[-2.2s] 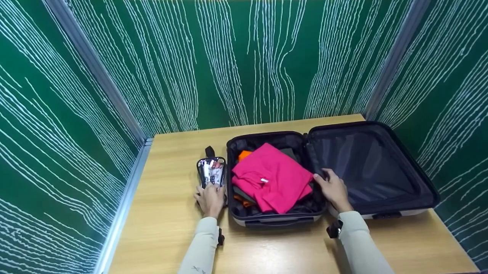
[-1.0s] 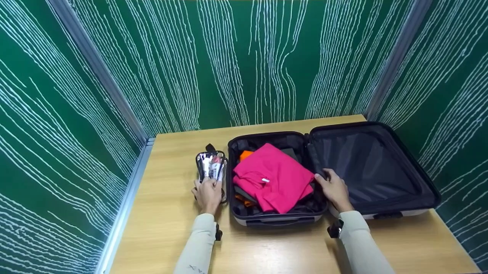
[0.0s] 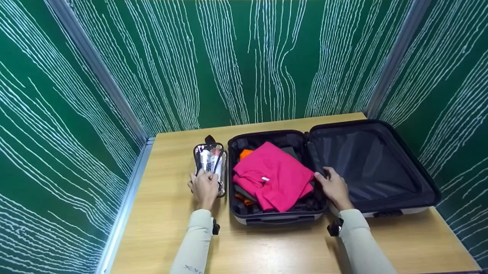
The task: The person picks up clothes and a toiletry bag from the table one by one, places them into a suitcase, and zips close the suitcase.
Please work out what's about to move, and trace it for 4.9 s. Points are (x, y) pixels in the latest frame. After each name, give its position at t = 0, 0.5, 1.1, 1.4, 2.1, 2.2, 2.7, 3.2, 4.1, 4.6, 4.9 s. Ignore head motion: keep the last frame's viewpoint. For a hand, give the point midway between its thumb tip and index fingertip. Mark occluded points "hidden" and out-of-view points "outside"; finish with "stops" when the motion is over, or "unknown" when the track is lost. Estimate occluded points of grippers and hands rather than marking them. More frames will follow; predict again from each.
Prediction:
clear toiletry bag with black trim: (210, 168) (210, 167) (212, 164) (213, 163) (218, 161) (220, 160) (225, 159) (229, 158) (240, 159) (247, 160) (250, 161)
left hand: (224, 178) (223, 175) (224, 173) (225, 172) (227, 171) (228, 170) (233, 169) (237, 167) (245, 169) (249, 171) (252, 173)

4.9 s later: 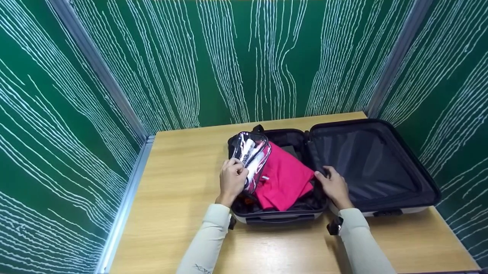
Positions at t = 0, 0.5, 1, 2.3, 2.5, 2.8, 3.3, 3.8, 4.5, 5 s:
clear toiletry bag with black trim: (251, 160) (256, 164) (261, 167) (262, 172) (263, 173) (263, 174) stops
left hand: (252, 172) (256, 175) (261, 177) (263, 182) (263, 182) (265, 183) (269, 180) stops

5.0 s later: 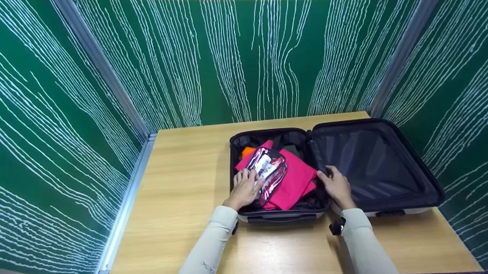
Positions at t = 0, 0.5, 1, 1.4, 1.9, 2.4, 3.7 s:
left hand: (270, 178) (264, 176) (242, 172) stops
right hand: (331, 167) (332, 166) (332, 166) (332, 166) (342, 169) (363, 175) (429, 203)

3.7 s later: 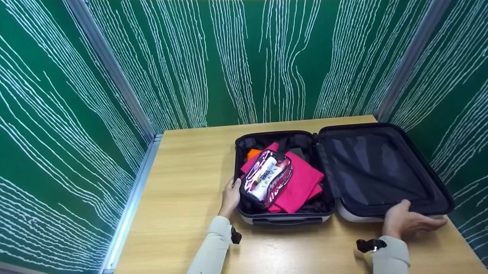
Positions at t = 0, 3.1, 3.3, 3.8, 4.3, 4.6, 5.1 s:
white suitcase lid with black lining: (383, 170) hidden (389, 155) (390, 149) (386, 142) (384, 140) (378, 137)

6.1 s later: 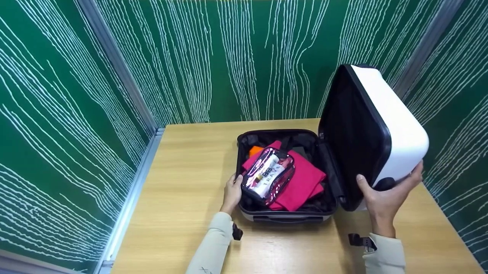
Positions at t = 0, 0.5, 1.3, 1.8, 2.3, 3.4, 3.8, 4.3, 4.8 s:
white suitcase lid with black lining: (372, 135) (368, 135) (361, 135) (360, 134) (358, 134) (350, 134) (344, 134) (333, 135) (326, 136)
right hand: (398, 165) (392, 165) (384, 165) (383, 165) (380, 168) (371, 171) (366, 172) (358, 172) (353, 172)

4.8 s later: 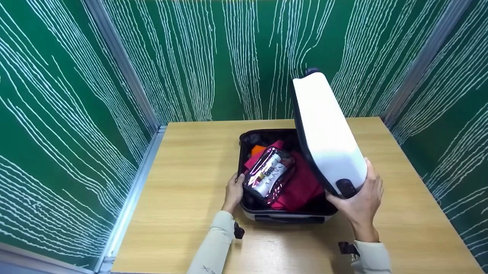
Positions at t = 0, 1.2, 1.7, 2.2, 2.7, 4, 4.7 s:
white suitcase lid with black lining: (329, 136) (315, 140) (308, 144) (303, 149) (299, 153) (293, 161) (292, 161)
right hand: (356, 173) (340, 177) (328, 180) (319, 183) (312, 188) (301, 196) (299, 196)

